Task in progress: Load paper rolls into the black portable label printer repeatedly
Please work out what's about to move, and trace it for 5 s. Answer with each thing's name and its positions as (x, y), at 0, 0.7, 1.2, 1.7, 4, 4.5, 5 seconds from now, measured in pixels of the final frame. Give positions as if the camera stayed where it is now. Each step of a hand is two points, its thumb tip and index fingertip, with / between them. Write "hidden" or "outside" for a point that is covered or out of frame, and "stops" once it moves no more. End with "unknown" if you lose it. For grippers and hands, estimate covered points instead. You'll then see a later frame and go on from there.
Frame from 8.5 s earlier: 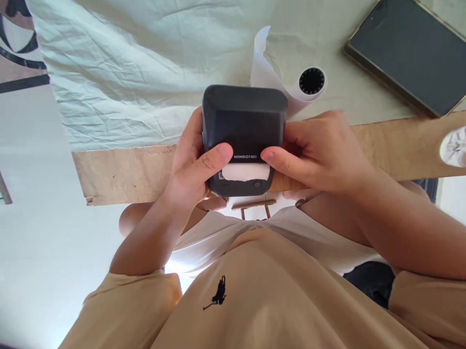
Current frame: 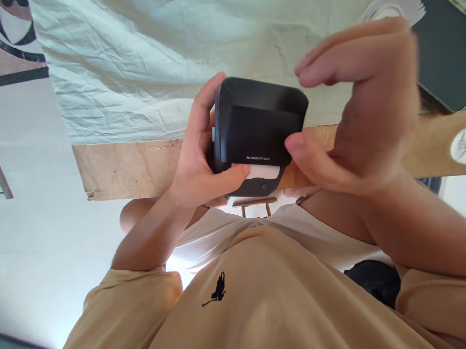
black portable label printer: (258, 135) (256, 135) (256, 135) (256, 137) (249, 130) (257, 131) (264, 132)
thin paper roll with wide black core: hidden hidden hidden hidden hidden (255, 147) (266, 137)
left hand: (267, 160)/(234, 51) (252, 167)/(238, 91) (252, 156)/(239, 91) unknown

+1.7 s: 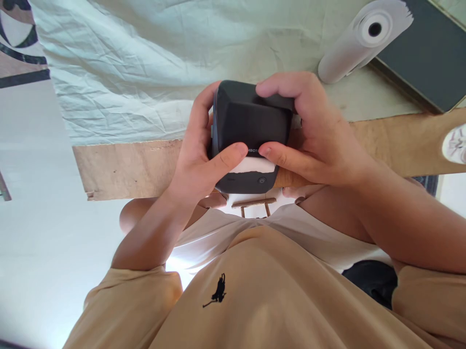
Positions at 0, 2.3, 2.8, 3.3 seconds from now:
black portable label printer: (250, 136) (245, 129) (252, 130) (259, 131)
thin paper roll with wide black core: hidden hidden (254, 147) (265, 138)
right hand: (255, 157)/(239, 102) (257, 168)/(245, 87) unknown

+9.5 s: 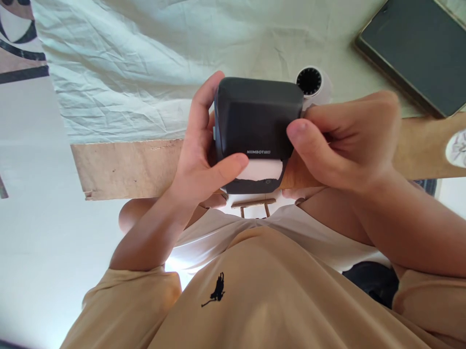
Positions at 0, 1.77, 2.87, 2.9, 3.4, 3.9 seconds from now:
black portable label printer: (256, 134) (249, 125) (257, 124) (259, 125) (261, 129) (255, 126)
thick paper roll with narrow core: hidden hidden (260, 131) (261, 133) (261, 136) (400, 46)
left hand: (254, 153)/(231, 85) (215, 90)/(240, 112) (267, 115)/(254, 99) (268, 120)/(252, 98) (269, 136)/(248, 108) (221, 104)/(253, 103)
right hand: (284, 117)/(334, 152) (253, 154)/(285, 148) (287, 103)/(266, 116) (285, 105)/(267, 117) (263, 143)/(253, 121) (371, 31)/(360, 21)

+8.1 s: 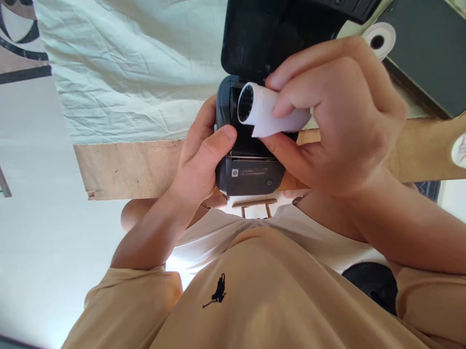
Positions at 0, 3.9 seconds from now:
right hand: (278, 126)/(267, 107) (268, 167)/(255, 78)

